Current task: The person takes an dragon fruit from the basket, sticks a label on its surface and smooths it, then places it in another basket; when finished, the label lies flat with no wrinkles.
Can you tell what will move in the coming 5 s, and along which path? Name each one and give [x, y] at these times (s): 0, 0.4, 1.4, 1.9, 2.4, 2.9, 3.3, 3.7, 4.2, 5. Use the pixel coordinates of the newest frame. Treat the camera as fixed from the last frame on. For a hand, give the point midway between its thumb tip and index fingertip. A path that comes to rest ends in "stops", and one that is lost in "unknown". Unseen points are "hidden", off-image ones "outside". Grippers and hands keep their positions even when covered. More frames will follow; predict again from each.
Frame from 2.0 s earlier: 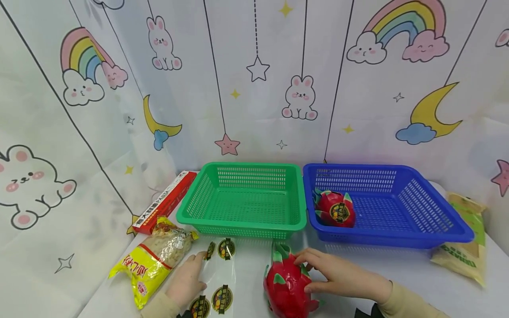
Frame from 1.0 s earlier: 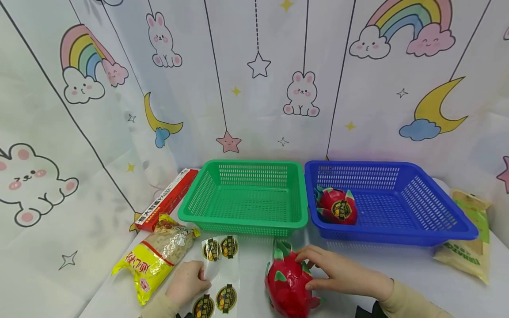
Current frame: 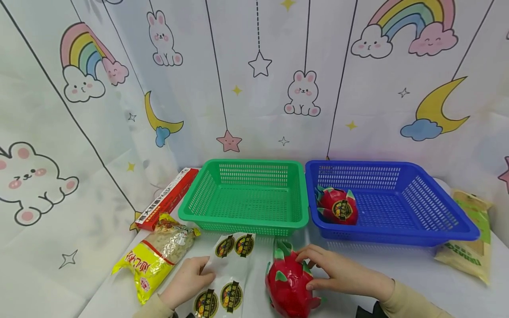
white sticker backing sheet: [226, 277] [229, 264] [244, 245] [253, 245] [256, 244] [257, 240] [257, 237] [254, 233] [248, 231] [238, 252]
round black and gold label: [231, 296] [239, 275] [256, 254] [265, 255] [270, 252] [272, 249] [271, 248] [269, 248] [266, 246] [283, 245]
left hand: [216, 277] [221, 262] [239, 234] [248, 231] [253, 228] [257, 224] [256, 221] [251, 219] [243, 215] [231, 233]
right hand: [302, 277] [303, 278] [302, 277] [285, 260] [276, 248] [276, 243] [277, 243] [276, 247] [275, 252] [290, 250]

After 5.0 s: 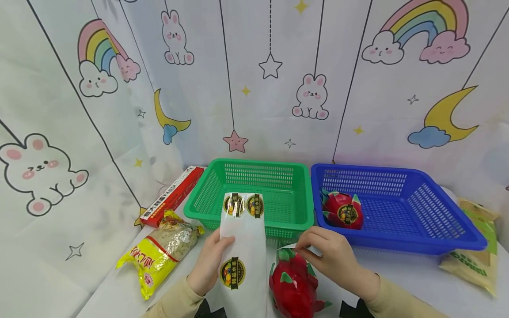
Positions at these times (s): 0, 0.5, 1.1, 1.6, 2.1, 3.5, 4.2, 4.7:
white sticker backing sheet: [243, 252] [239, 271] [226, 280] [218, 277] [216, 277] [220, 271] stops
round black and gold label: [289, 246] [293, 245] [298, 245] [300, 245] [302, 247] [301, 254] [305, 276] [299, 300]
left hand: [237, 232] [231, 255] [216, 276] [205, 255] [204, 260] [291, 278] [292, 283] [292, 283]
right hand: [297, 251] [300, 251] [306, 252] [309, 251] [309, 252] [313, 256] [311, 266] [309, 293]

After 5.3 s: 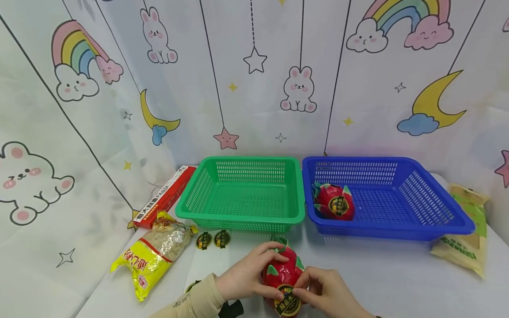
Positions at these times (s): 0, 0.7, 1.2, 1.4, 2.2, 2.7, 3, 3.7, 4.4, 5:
right hand: [297, 292] [285, 281] [285, 280] [286, 281] [292, 277] [287, 280] [286, 277] [288, 280] [287, 283] [289, 286]

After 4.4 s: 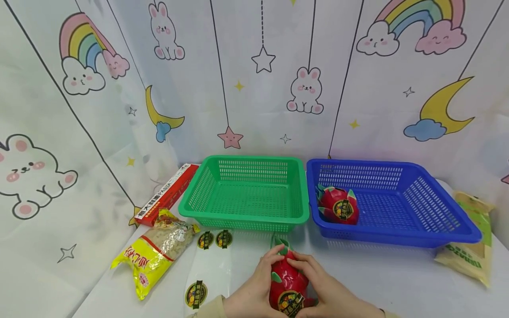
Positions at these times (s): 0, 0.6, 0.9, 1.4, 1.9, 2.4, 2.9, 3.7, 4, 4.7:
round black and gold label: [291, 304] [291, 308] [291, 306] [292, 301] [293, 303] [292, 302] [295, 300] [302, 296] [305, 296] hidden
left hand: [291, 289] [292, 291] [291, 290] [291, 278] [292, 284] [291, 284] [291, 282] [293, 284] [290, 282] [278, 278]
right hand: [291, 287] [293, 290] [296, 285] [292, 279] [289, 279] [290, 279] [288, 279] [284, 281] [284, 282] [280, 287]

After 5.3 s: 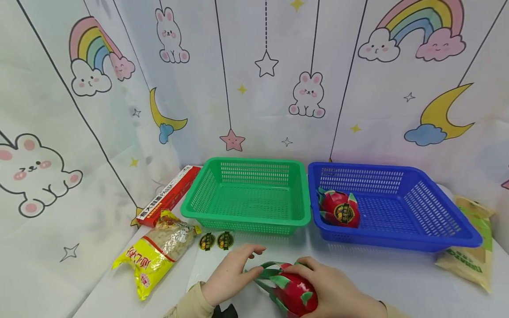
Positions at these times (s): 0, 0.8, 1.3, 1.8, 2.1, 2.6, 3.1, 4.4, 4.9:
red dragon fruit with green tips: [297, 290] [348, 257] [360, 241] [371, 227] [374, 219] [373, 199] [376, 192] [378, 203] [377, 209]
left hand: [267, 260] [274, 254] [312, 255] [331, 241] [332, 235] [332, 229] stops
right hand: [289, 295] [341, 261] [356, 238] [369, 224] [375, 215] [369, 192] [371, 184] [371, 196] [376, 203]

